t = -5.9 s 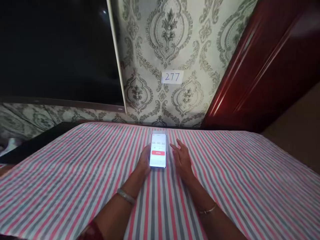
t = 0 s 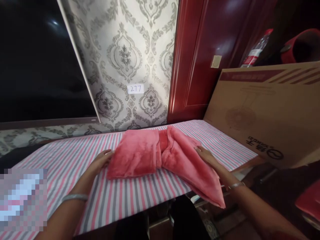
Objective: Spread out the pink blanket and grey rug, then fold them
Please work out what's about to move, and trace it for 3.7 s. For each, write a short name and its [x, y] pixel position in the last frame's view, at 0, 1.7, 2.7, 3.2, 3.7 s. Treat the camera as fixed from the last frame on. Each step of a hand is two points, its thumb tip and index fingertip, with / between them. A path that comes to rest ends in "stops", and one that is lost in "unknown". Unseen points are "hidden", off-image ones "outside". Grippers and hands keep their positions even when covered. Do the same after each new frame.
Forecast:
pink blanket: [164, 157] [161, 166] [160, 165] [168, 160] [166, 158]
left hand: [117, 153]/[114, 153] [96, 146]/[96, 145] [90, 115]/[89, 113] [84, 106]/[81, 102] [115, 136]/[113, 136]

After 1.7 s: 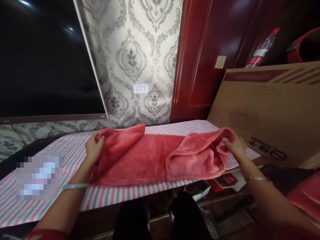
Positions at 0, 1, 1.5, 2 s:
pink blanket: [161, 159] [160, 156] [169, 155] [166, 152]
left hand: [104, 137]/[104, 137] [100, 110]/[99, 109] [95, 103]/[92, 99] [121, 130]/[118, 130]
right hand: [219, 138]/[220, 133] [227, 110]/[227, 108] unknown

